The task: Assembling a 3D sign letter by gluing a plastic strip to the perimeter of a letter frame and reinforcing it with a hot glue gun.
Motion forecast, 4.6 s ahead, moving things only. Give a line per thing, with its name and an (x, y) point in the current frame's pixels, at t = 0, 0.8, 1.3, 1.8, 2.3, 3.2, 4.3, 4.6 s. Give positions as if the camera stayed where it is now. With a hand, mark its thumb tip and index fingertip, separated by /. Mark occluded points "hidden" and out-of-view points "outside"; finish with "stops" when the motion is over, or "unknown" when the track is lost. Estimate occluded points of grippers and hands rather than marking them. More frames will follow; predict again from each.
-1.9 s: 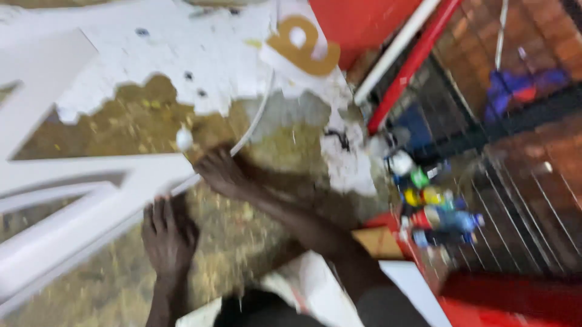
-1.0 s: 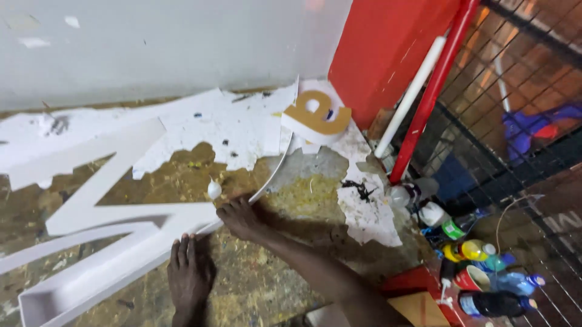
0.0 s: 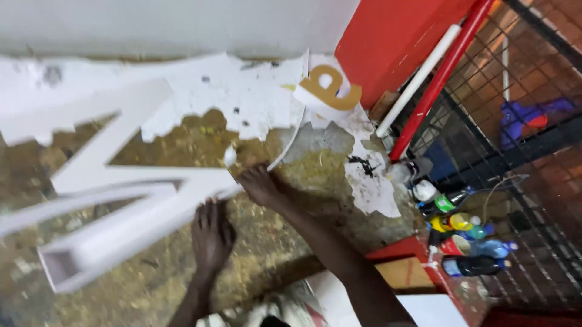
large white letter M frame: (164, 175) (154, 176) (167, 179) (135, 198) (128, 199) (114, 198) (114, 198) (100, 199)
long white plastic strip: (272, 166) (272, 165) (263, 175) (245, 206) (246, 208) (250, 201) (249, 208) (238, 219)
left hand: (225, 223)/(219, 200) (206, 203)/(191, 184) (175, 201)/(163, 187) (140, 223)/(130, 209) (183, 240)/(176, 233) (198, 236)/(197, 227) (189, 246)/(190, 230) (180, 242)/(178, 235)
right hand: (248, 189)/(239, 182) (244, 188)/(237, 179) (244, 196)/(233, 191) (216, 220)/(212, 220) (220, 228)/(209, 220) (218, 225)/(211, 212) (227, 226)/(225, 213) (217, 231)/(217, 219)

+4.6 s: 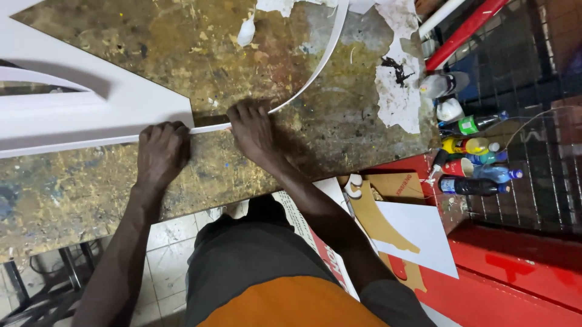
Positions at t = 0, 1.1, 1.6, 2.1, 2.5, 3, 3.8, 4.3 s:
large white letter M frame: (86, 71) (85, 95) (112, 106) (112, 106) (142, 101) (133, 100) (137, 94) (137, 94)
long white plastic strip: (255, 118) (249, 150) (265, 156) (268, 128) (285, 110) (284, 110) (289, 110) (284, 108)
left hand: (189, 136)/(187, 129) (170, 171)/(163, 160) (184, 169)/(180, 164) (202, 160)/(200, 160) (235, 139)/(231, 133) (186, 159)/(173, 149) (228, 141)/(226, 134) (232, 143)/(227, 131)
right hand: (229, 129)/(230, 115) (234, 155)/(227, 150) (247, 153)/(237, 151) (252, 133)/(237, 132) (263, 126)/(257, 114) (244, 133)/(241, 126) (255, 137)/(244, 125) (254, 104)/(246, 100)

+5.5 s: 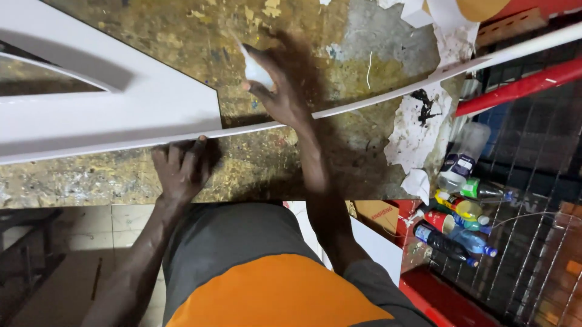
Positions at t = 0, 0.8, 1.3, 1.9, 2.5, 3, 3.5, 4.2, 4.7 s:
small white glue bottle: (257, 73) (242, 93) (235, 95) (240, 96) (257, 95) (202, 100) (237, 98) (231, 71) (230, 46)
left hand: (201, 151)/(202, 138) (204, 147)/(206, 143) (202, 145)/(206, 139) (203, 144)/(206, 141) (203, 144)/(207, 139) (203, 138)/(206, 138) (203, 143)/(204, 140) (198, 146)/(206, 144) (197, 144)/(204, 134)
right hand: (242, 82)/(246, 43) (225, 95)/(235, 90) (218, 98)/(227, 91) (225, 100)/(230, 93) (246, 97)/(252, 95) (182, 105)/(188, 94) (223, 103)/(229, 98) (224, 84)/(223, 58) (233, 66)/(242, 18)

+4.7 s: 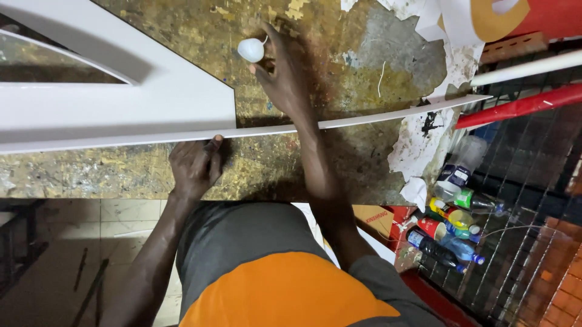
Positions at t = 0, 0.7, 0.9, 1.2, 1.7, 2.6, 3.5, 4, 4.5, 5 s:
long white plastic strip: (293, 128) (275, 133) (279, 155) (294, 172) (312, 187) (315, 191) (315, 198) (316, 198) (311, 183) (314, 191)
left hand: (210, 144)/(220, 136) (214, 146)/(216, 140) (217, 148)/(216, 137) (222, 151)/(222, 143) (220, 148)/(222, 144) (220, 153)/(226, 146) (214, 155)/(220, 151) (195, 151)/(197, 155) stops
right hand: (252, 68)/(267, 23) (275, 99)/(294, 123) (281, 108)/(295, 133) (250, 141)/(259, 135) (259, 150)/(261, 139) (262, 156)/(261, 145) (259, 159)/(258, 146) (256, 149)/(247, 149) (255, 145)/(248, 143) (257, 148)/(248, 143)

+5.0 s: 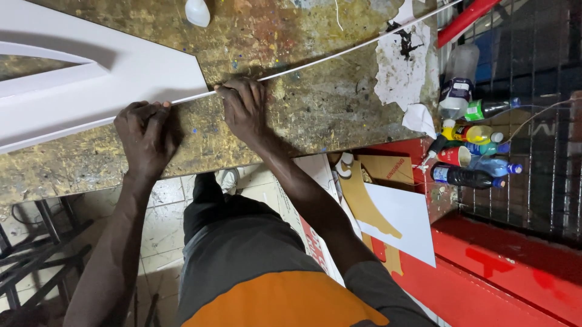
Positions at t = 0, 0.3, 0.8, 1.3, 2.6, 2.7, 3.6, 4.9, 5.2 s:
long white plastic strip: (266, 78) (269, 84) (272, 88) (223, 76) (208, 53) (208, 53) (208, 53) (243, 66) (257, 73)
left hand: (171, 111)/(170, 111) (172, 111)/(169, 112) (172, 119)/(171, 111) (155, 106)/(148, 94) outside outside outside (170, 92)/(176, 80) (183, 102)/(193, 91)
right hand: (225, 92)/(214, 88) (225, 93)/(215, 90) (225, 94)/(216, 92) (173, 73)/(165, 69) outside outside outside outside outside

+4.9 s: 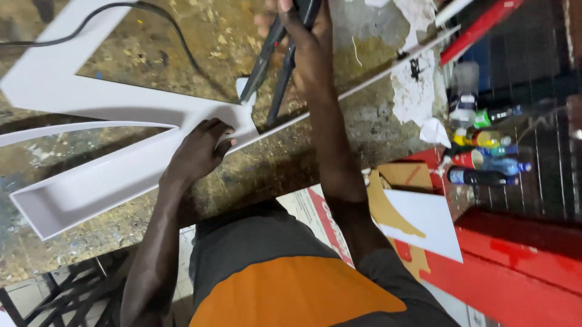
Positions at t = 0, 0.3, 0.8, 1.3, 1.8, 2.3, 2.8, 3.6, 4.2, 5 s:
long white plastic strip: (300, 118) (304, 119) (313, 116) (313, 116) (313, 116) (313, 116) (313, 116) (302, 116) (298, 118) (299, 112)
small white glue bottle: (245, 89) (245, 89) (245, 89) (340, 23) (317, 23) (317, 23) (317, 23) (317, 23) hidden hidden
black corded heating tongs: (286, 36) (316, 70) (367, 77) (381, 82) (361, 98) (353, 89) (344, 93) (340, 86) (312, 115) (300, 103)
left hand: (232, 142)/(233, 130) (240, 148)/(245, 136) (258, 107)/(257, 80) (322, 52)/(318, 17) (310, 30)/(315, 17) (297, 52)/(295, 42) (353, 36)/(350, 8) (240, 153)/(241, 135) (247, 148)/(246, 130) (250, 147)/(249, 122)
right hand: (282, 5)/outside (305, 58)/(304, 59) (353, 57)/(344, 55) (348, 68)/(335, 62) (328, 110)/(316, 104) (316, 83)/(307, 75) (287, 95)/(283, 78) (299, 101)/(307, 69) (284, 134)/(278, 114) (280, 133)/(277, 101)

